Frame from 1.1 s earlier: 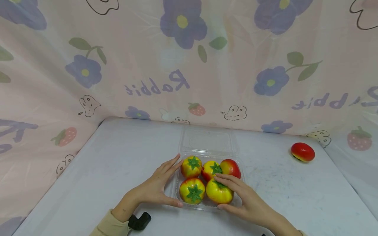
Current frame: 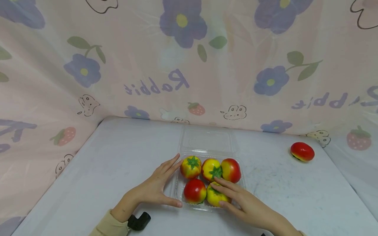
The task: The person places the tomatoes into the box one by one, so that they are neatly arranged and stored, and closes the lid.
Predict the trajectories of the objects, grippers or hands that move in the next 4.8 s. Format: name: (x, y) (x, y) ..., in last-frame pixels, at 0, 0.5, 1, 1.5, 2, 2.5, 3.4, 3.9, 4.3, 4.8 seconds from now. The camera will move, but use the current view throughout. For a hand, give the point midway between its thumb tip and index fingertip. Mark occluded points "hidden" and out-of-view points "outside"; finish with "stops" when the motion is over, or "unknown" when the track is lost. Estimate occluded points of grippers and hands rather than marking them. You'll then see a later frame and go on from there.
right hand: (215, 197) (224, 200) (220, 199) (218, 199) (216, 199) (216, 198) (244, 177) (257, 171) (267, 166) (274, 165)

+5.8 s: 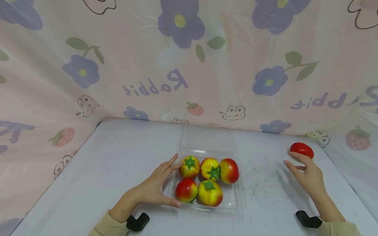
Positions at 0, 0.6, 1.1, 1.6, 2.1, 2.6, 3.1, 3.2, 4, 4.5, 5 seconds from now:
red and yellow tomato: (302, 151) (300, 152) (302, 151) (306, 151) (308, 152) (307, 150) (304, 150) (304, 150) (299, 151) (294, 153) (288, 154)
right hand: (290, 158) (299, 151) (306, 150) (313, 148) (316, 149) (313, 148) (309, 149) (308, 149) (301, 152) (296, 155) (291, 158)

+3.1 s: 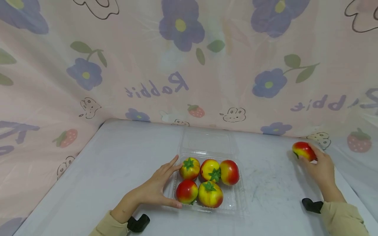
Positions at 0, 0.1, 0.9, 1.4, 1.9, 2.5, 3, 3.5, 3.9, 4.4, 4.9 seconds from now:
red and yellow tomato: (304, 151) (304, 152) (299, 153) (293, 154) (287, 156) (281, 158) (274, 159) (267, 161) (263, 165) (258, 169) (252, 175)
right hand: (309, 151) (309, 151) (302, 154) (296, 157) (291, 160) (284, 163) (278, 165) (272, 167) (268, 172) (264, 177) (255, 181)

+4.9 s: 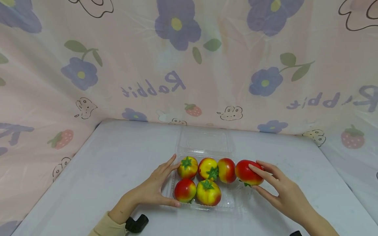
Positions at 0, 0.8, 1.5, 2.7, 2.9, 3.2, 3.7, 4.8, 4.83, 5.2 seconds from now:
red and yellow tomato: (249, 172) (236, 185) (232, 189) (231, 190) (226, 193) (225, 192) (228, 196) stops
right hand: (253, 179) (242, 188) (237, 192) (230, 184) (225, 187) (230, 186) (242, 173) (237, 148) stops

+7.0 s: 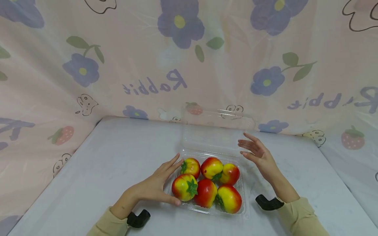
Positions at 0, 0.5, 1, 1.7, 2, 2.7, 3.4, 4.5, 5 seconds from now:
right hand: (245, 144) (246, 144) (249, 145) (255, 144) (254, 143) (252, 150) (248, 164) (245, 171) (247, 178)

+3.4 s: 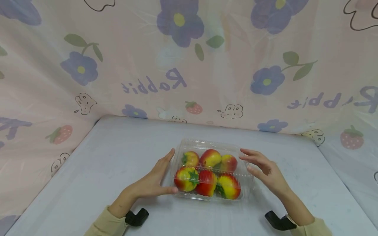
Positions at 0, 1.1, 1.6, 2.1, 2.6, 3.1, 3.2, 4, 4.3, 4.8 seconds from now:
right hand: (247, 164) (245, 171) (247, 178) (248, 181) (248, 182) (250, 182) (250, 182) (248, 179) stops

